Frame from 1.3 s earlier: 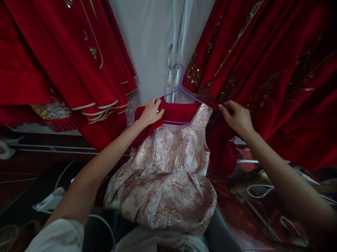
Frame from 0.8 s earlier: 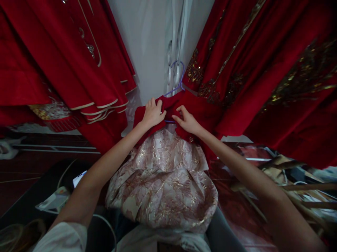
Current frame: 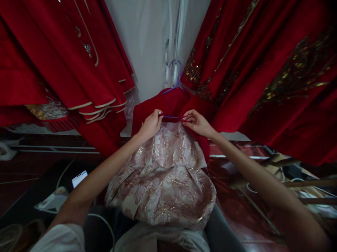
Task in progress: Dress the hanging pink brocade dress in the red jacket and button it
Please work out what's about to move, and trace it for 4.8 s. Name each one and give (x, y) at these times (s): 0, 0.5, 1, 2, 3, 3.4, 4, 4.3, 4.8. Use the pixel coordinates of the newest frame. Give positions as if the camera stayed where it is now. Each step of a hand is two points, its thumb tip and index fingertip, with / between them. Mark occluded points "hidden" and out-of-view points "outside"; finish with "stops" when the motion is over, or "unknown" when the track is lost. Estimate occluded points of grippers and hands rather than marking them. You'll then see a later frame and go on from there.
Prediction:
red jacket with flower buttons: (173, 109) (172, 114) (171, 113) (173, 112) (173, 115) (173, 119) (172, 132) stops
left hand: (162, 117)/(163, 114) (168, 121)/(167, 114) (171, 122)/(168, 117) (172, 121)/(172, 121) (150, 134)/(152, 128) (133, 134)/(135, 136) (173, 168)/(178, 167) (168, 159)/(169, 159) (154, 133)/(153, 129)
right hand: (183, 123)/(184, 117) (173, 119)/(175, 116) (174, 117)/(174, 116) (173, 119)/(173, 113) (193, 140)/(192, 126) (209, 138)/(207, 139) (164, 130)/(164, 136) (164, 135)/(165, 133) (163, 134)/(163, 127)

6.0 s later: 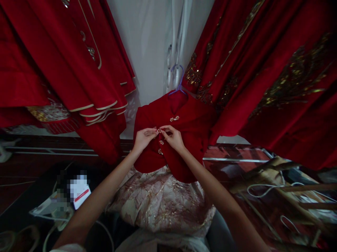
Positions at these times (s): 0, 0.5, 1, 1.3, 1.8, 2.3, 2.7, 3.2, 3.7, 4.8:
left hand: (159, 134)/(157, 131) (159, 134)/(157, 131) (158, 133)/(158, 130) (156, 144)/(156, 141) (162, 156)/(164, 151) (160, 154)/(161, 151) (161, 155)/(161, 151) (157, 153)/(157, 149) (160, 154)/(160, 152) (155, 131)/(157, 128)
right hand: (162, 131)/(160, 129) (162, 131)/(161, 129) (162, 131)/(162, 128) (164, 140)/(165, 138) (169, 147)/(173, 142) (166, 151)/(165, 149) (164, 151)/(163, 149) (172, 144)/(172, 140) (179, 142)/(177, 141) (179, 144)/(177, 144)

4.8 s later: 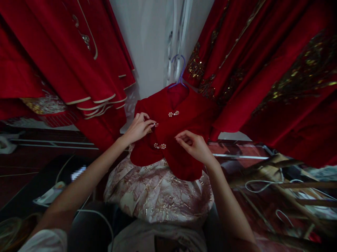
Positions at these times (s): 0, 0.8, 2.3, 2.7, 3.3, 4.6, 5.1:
red jacket with flower buttons: (171, 130) (171, 130) (175, 105) (176, 102) (149, 126) stops
pink brocade dress: (160, 191) (160, 191) (160, 191) (160, 191) (167, 170) stops
right hand: (178, 140)/(176, 139) (179, 139)/(178, 139) (192, 104)/(198, 103) (205, 96)/(206, 102) (202, 104)/(199, 108) (223, 112)/(220, 115) (227, 112)/(224, 116)

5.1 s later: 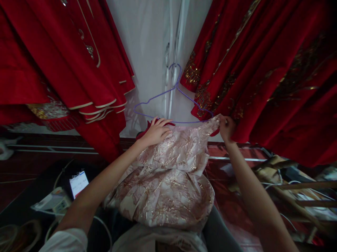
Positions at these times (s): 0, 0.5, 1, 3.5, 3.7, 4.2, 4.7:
red jacket with flower buttons: (146, 130) (146, 130) (146, 130) (131, 126) (129, 114) (146, 114) (152, 111)
left hand: (171, 133)/(170, 135) (175, 132)/(174, 133) (134, 117)/(133, 117) (139, 108)/(139, 109) (134, 90)/(133, 91) (162, 89)/(161, 94) (158, 111)/(156, 110)
right hand: (222, 115)/(219, 119) (201, 103)/(200, 105) (204, 102)/(202, 105) (199, 104)/(198, 111) (202, 102)/(200, 108) (200, 101)/(202, 110) (177, 102)/(181, 105)

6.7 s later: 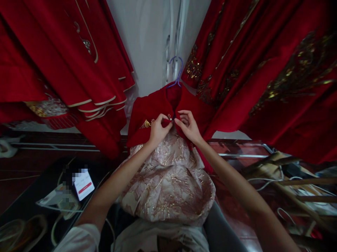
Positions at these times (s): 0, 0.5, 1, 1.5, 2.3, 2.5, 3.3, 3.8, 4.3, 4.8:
red jacket with flower buttons: (173, 113) (173, 114) (173, 113) (173, 114) (171, 114) (171, 111) (171, 114) (170, 131) (168, 130) (168, 128)
left hand: (171, 122)/(169, 121) (171, 122)/(170, 119) (170, 121)/(170, 119) (173, 122)/(172, 120) (172, 125)/(172, 125) (172, 123)/(172, 124) (136, 137)/(138, 133) (161, 157)/(163, 160) (155, 141)/(154, 138) (154, 130)/(152, 124)
right hand: (177, 119)/(180, 113) (176, 118)/(178, 113) (178, 116)/(179, 115) (176, 116)/(174, 116) (174, 122)/(174, 115) (173, 120)/(172, 113) (194, 141)/(188, 133) (201, 132)/(200, 132) (162, 136)/(161, 134) (162, 134)/(155, 125)

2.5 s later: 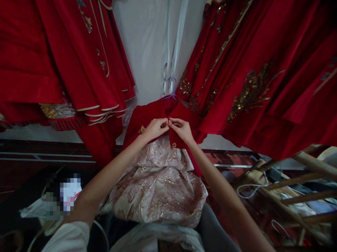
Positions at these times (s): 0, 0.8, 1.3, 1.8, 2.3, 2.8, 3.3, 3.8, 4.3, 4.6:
red jacket with flower buttons: (167, 117) (167, 121) (166, 132) stops
left hand: (168, 127)/(168, 128) (135, 140)/(137, 137) (158, 156)/(160, 159) (153, 142)/(152, 141) (152, 133)/(151, 129) (153, 132)/(151, 129) (153, 131)/(152, 129) (154, 132)/(152, 130) (153, 133)/(151, 131) (150, 133)/(148, 127)
right hand: (169, 124)/(168, 119) (187, 143)/(181, 137) (190, 130)/(190, 131) (159, 139)/(158, 138) (159, 137)/(154, 130) (155, 137)/(152, 128) (155, 132)/(153, 128) stops

